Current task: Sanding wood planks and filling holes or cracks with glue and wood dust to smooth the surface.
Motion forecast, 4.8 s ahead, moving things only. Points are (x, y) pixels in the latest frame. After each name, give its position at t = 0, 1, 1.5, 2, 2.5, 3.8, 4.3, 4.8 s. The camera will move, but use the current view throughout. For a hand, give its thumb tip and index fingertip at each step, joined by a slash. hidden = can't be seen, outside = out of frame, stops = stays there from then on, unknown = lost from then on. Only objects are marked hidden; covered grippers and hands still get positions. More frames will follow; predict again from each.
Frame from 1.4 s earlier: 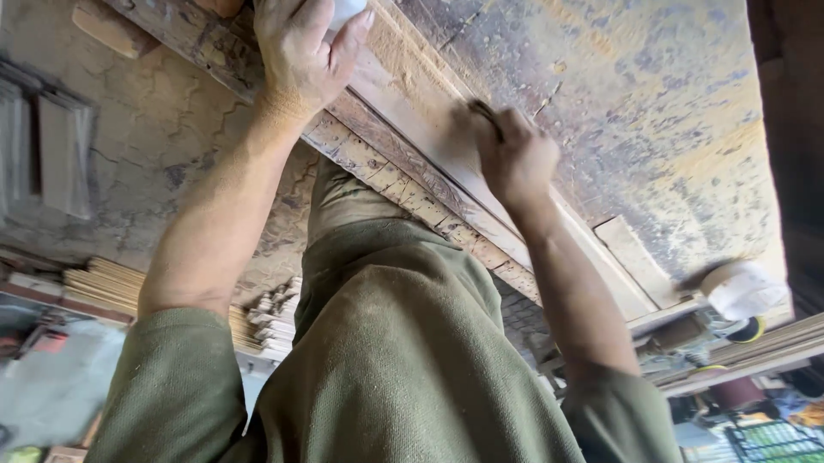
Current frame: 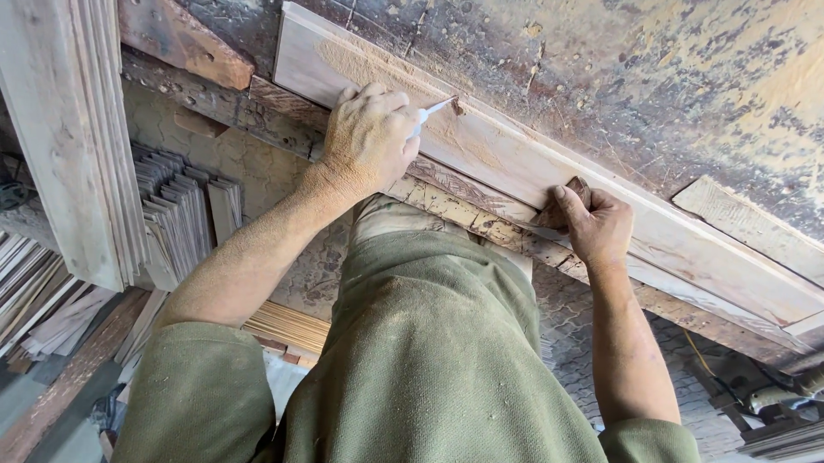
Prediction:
small white glue bottle with thin nozzle: (417, 121) (418, 133) (422, 150) (402, 157) (338, 158) (275, 67) (260, 66) (271, 67)
round brownish sanding pad: (566, 203) (565, 204) (566, 205) (566, 209) (568, 233) (473, 187) (343, 111) (304, 97)
left hand: (410, 127)/(412, 123) (411, 143)/(408, 140) (417, 158)/(413, 156) (403, 165)/(395, 160) (339, 169)/(328, 163) (284, 82)/(268, 78) (271, 73)/(265, 63) (276, 81)/(271, 67)
right hand: (559, 189)/(571, 218) (562, 190)/(572, 216) (562, 190)/(574, 218) (557, 194)/(590, 192) (552, 227)/(562, 241) (448, 171)/(442, 167) (335, 112)/(328, 102) (304, 123)/(295, 90)

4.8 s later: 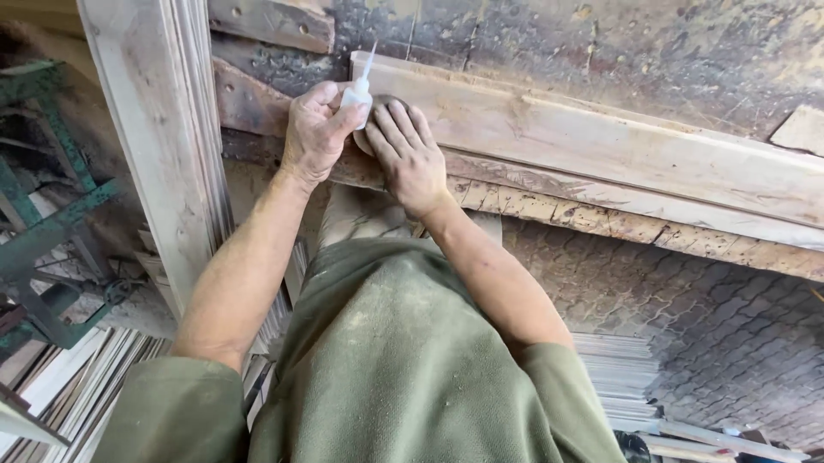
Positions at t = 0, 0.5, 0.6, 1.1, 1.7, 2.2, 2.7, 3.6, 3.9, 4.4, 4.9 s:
small white glue bottle with thin nozzle: (355, 102) (342, 103) (353, 91) (338, 98) (573, 197) (717, 253) outside outside outside outside (735, 242)
round brownish sanding pad: (381, 123) (473, 108) (419, 100) (786, 257) (663, 326) (774, 213) outside outside outside outside outside
left hand: (361, 111)/(355, 103) (354, 118)/(350, 95) (362, 113)/(353, 95) (342, 103)/(331, 99) (584, 211)/(578, 195) (720, 265)/(716, 248) outside outside outside outside (747, 248)/(723, 249)
right hand: (385, 146)/(374, 119) (488, 122)/(467, 105) (437, 125)/(420, 95) (773, 262)/(763, 257) (642, 336)/(661, 323) (760, 231)/(779, 212) outside outside outside outside outside

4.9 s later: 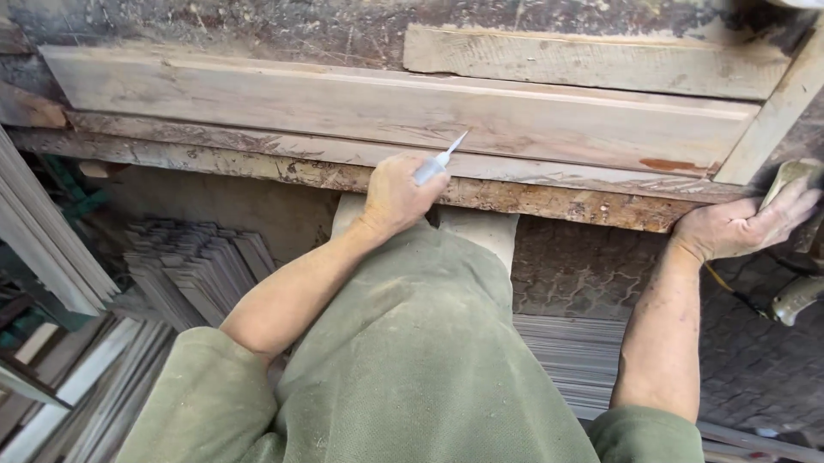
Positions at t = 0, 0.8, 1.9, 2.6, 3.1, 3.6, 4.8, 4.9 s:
small white glue bottle with thin nozzle: (430, 168) (394, 173) (425, 188) (446, 182) (437, 176) (295, 154) (101, 48) (54, 46)
round brownish sanding pad: (792, 184) (777, 194) (798, 191) (803, 199) (775, 180) (361, 138) (599, 112) (452, 103)
left hand: (440, 174)/(425, 179) (400, 177)/(387, 192) (426, 188)/(418, 207) (448, 184)/(438, 205) (440, 180)/(428, 195) (314, 159)/(307, 155) (116, 57)/(104, 46) (63, 48)/(73, 63)
right hand: (754, 206)/(804, 178) (754, 203)/(790, 178) (759, 217)/(804, 185) (762, 222)/(813, 192) (757, 185)/(778, 160) (384, 148)/(353, 130) (576, 135)/(571, 90) (452, 125)/(430, 83)

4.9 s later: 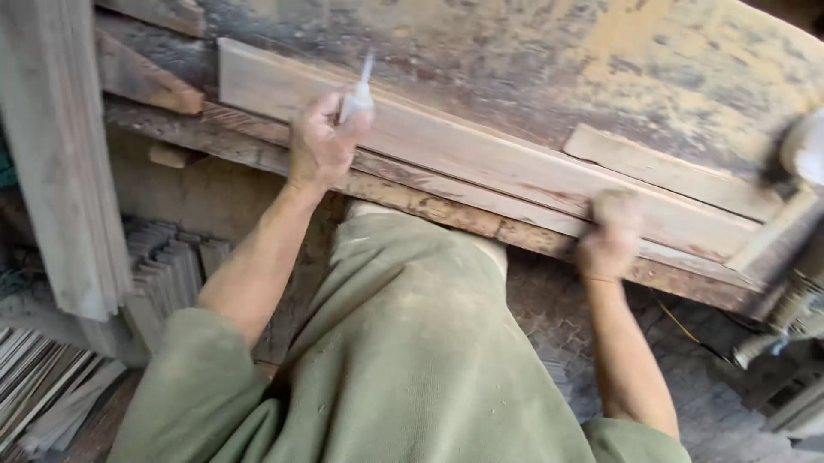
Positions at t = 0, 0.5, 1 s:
small white glue bottle with thin nozzle: (357, 104) (197, 203) (332, 119)
round brownish sanding pad: (614, 210) (231, 85) (542, 186)
left hand: (369, 111)/(362, 121) (207, 205)/(196, 188) (341, 141)/(329, 128)
right hand: (606, 223)/(598, 190) (243, 109)/(222, 81) (546, 206)/(544, 174)

